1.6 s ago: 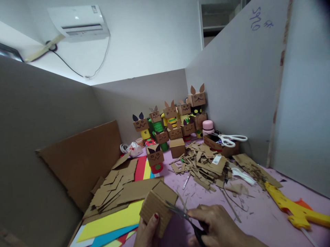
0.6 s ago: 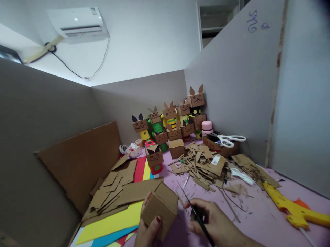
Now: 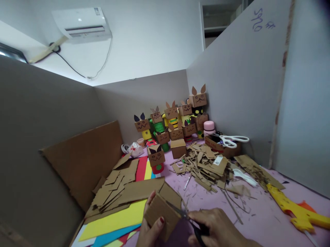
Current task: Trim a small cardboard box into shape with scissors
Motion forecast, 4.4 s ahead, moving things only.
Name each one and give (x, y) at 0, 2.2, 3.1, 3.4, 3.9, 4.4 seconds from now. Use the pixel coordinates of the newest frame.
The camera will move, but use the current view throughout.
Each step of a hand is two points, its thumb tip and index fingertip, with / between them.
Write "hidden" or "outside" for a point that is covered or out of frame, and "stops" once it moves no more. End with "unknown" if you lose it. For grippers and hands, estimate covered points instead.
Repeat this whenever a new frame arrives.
small cardboard box: (162, 211) (158, 214) (158, 206) (155, 206) (168, 214) (151, 202)
black-handled scissors: (191, 220) (202, 205) (200, 206) (194, 211) stops
left hand: (159, 215)/(159, 197) (145, 202)/(143, 190) (153, 209)/(154, 199) (150, 208)/(152, 198) (164, 222)/(163, 199) (148, 204)/(148, 195)
right hand: (187, 244)/(190, 236) (197, 214)/(195, 208) (192, 217)/(191, 205) (204, 220)/(194, 211) (187, 229)/(187, 239) (214, 172)/(210, 168)

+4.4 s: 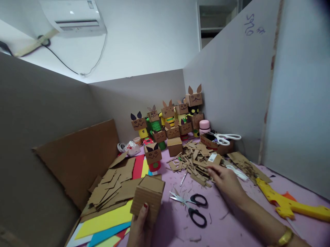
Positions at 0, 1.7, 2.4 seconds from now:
small cardboard box: (148, 198) (166, 192) (180, 201)
black-handled scissors: (190, 205) (196, 177) (193, 186)
left hand: (145, 201)/(145, 192) (164, 214)/(152, 176) (180, 226)/(170, 180)
right hand: (208, 168)/(205, 165) (197, 185)/(194, 181) (191, 206)/(187, 186)

